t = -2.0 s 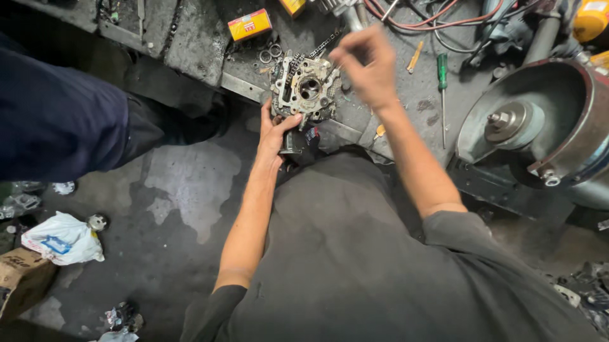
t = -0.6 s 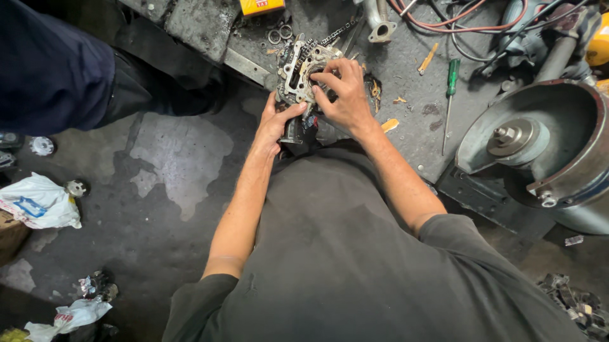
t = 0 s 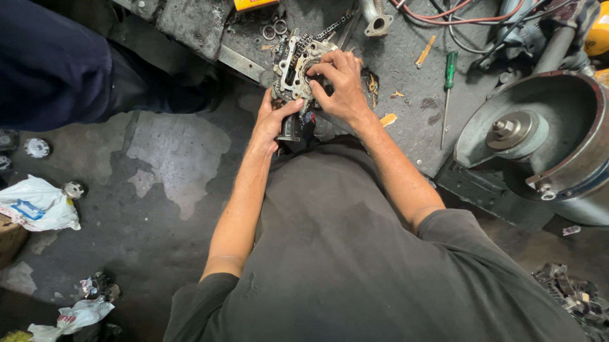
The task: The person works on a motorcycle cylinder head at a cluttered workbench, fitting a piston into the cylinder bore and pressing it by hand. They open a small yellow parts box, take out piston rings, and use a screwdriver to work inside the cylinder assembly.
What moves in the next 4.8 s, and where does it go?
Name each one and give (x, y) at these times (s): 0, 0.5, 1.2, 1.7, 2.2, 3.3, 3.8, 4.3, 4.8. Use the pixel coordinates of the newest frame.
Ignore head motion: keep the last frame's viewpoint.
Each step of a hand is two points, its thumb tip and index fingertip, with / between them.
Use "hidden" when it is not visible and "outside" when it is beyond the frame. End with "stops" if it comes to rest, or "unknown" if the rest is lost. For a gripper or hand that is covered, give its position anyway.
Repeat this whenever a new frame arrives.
grimy cylinder head with timing chain: (305, 70) (304, 71) (304, 70) (304, 69) (307, 75) (370, 96) (459, 47) (461, 33) (461, 33)
left hand: (300, 102)/(289, 83) (300, 103)/(288, 82) (300, 103)/(288, 82) (300, 103)/(281, 78) (300, 103)/(283, 82) (323, 143)/(327, 96) (435, 86)/(415, 59) (337, 98)/(339, 93) (282, 120)/(284, 115)
right hand: (313, 86)/(313, 75) (313, 86)/(313, 75) (312, 86)/(313, 75) (308, 81)/(317, 70) (322, 33)/(329, 23) (404, 139)/(421, 129) (415, 142)/(433, 132) (381, 71)/(397, 51) (329, 62)/(344, 32)

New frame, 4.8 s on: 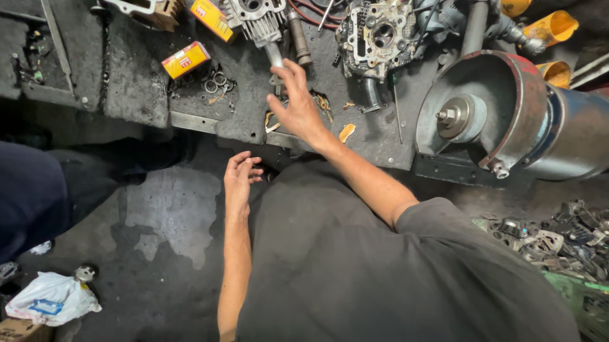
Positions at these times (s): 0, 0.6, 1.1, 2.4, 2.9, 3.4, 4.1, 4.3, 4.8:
silver finned cylinder head with intake pipe: (257, 14) (257, 14) (257, 14) (252, 18) (227, 100) (215, 99) (238, 94) (256, 88) (247, 90)
small yellow parts box: (212, 19) (212, 19) (212, 19) (212, 19) (212, 19) (223, 4) (337, 128) (313, 118) (268, 148)
left hand: (249, 160)/(250, 154) (305, 112)/(311, 104) (327, 41)/(323, 32) (254, 79)/(252, 66) (225, 157)/(226, 144) (217, 161)/(213, 142) (255, 130)/(201, 94) (269, 127)/(213, 94) (258, 141)/(265, 123)
right hand: (271, 97)/(275, 67) (343, 102)/(345, 92) (371, 88)/(394, 60) (373, 81)/(391, 58) (243, 74)/(242, 57) (207, 11)/outside (350, 128)/(357, 121) (328, 119)/(337, 112) (274, 149)/(273, 132)

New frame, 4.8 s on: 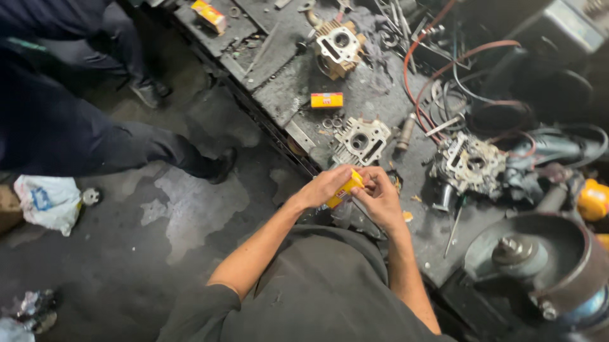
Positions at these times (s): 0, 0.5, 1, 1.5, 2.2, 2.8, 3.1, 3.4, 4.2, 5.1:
small yellow parts box: (344, 188) (339, 194) (343, 192) (342, 189) (339, 204) (321, 225) (338, 218) (366, 242) (453, 307) (380, 252)
left hand: (350, 174)/(358, 169) (347, 175)/(360, 171) (351, 173)/(361, 166) (355, 182)/(355, 169) (334, 229)/(349, 161) (345, 233)/(358, 224) (352, 230)/(360, 222) (371, 241)/(386, 236) (474, 316)/(474, 280) (378, 276)/(372, 237)
right hand: (352, 190)/(360, 177) (352, 187)/(361, 181) (358, 183)/(363, 179) (356, 185)/(362, 181) (349, 186)/(354, 183) (362, 215)/(360, 205) (348, 208)/(350, 210) (388, 232)/(390, 234) outside (393, 271)/(395, 250)

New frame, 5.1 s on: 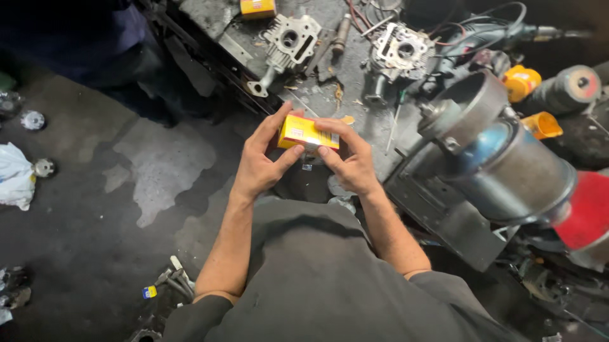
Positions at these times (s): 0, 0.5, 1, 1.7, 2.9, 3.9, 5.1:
small yellow parts box: (308, 135) (263, 87) (246, 42) (274, 45) (273, 23) (269, 44) (262, 64)
left hand: (300, 148)/(289, 106) (258, 86)/(252, 58) (241, 54)/(233, 24) (273, 35)/(293, 36) (265, 7)/(289, 6) (269, 37)/(292, 25) (236, 32)/(267, 48)
right hand: (320, 150)/(320, 126) (279, 100)/(275, 78) (303, 57)/(300, 50) (280, 67)/(289, 38) (285, 60)/(294, 59) (271, 70)/(277, 47) (354, 1)/outside

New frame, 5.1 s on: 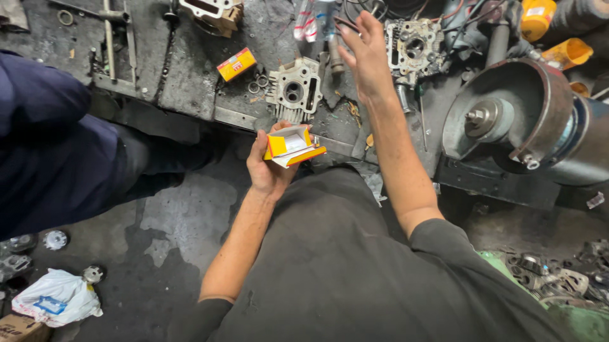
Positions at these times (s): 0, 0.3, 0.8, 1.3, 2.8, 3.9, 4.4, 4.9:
small yellow parts box: (293, 146) (274, 141) (278, 141) (267, 146) hidden hidden hidden hidden
clear plastic packet with red stripes: (305, 21) hidden hidden hidden outside (334, 109) (314, 111) (303, 120)
left hand: (257, 131)/(288, 126) (242, 132)/(266, 123) (277, 135)/(285, 118) (249, 147)/(246, 129) (244, 138)/(246, 136) (319, 110)/(319, 98) (295, 125)/(304, 112) (288, 128)/(290, 125)
right hand: (346, 31)/(357, 12) (306, 121)/(302, 107) (296, 135)/(290, 128) (288, 129)/(289, 118) (274, 10)/outside (341, 105)/(347, 92) (319, 109)/(316, 101) (301, 102)/(301, 102)

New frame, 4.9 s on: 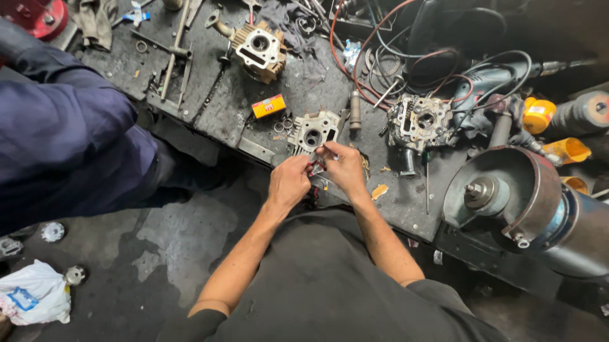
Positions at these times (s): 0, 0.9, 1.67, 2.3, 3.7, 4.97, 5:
clear plastic packet with red stripes: (318, 165) (317, 167) (303, 158) (273, 170) hidden hidden hidden
blue and white foil packet: (352, 52) (352, 52) (352, 52) (352, 52) (349, 84) (321, 167) (322, 167)
left hand: (302, 169)/(305, 167) (315, 171)/(315, 162) (290, 162)/(294, 151) (244, 158)/(244, 152) (346, 105)/(345, 93) (298, 176)/(316, 161) (299, 176)/(316, 162)
right hand: (319, 149)/(319, 149) (317, 164)/(319, 157) (310, 162)/(310, 160) (372, 146)/(365, 151) (382, 189)/(385, 183) (329, 168)/(325, 159) (331, 167)/(326, 158)

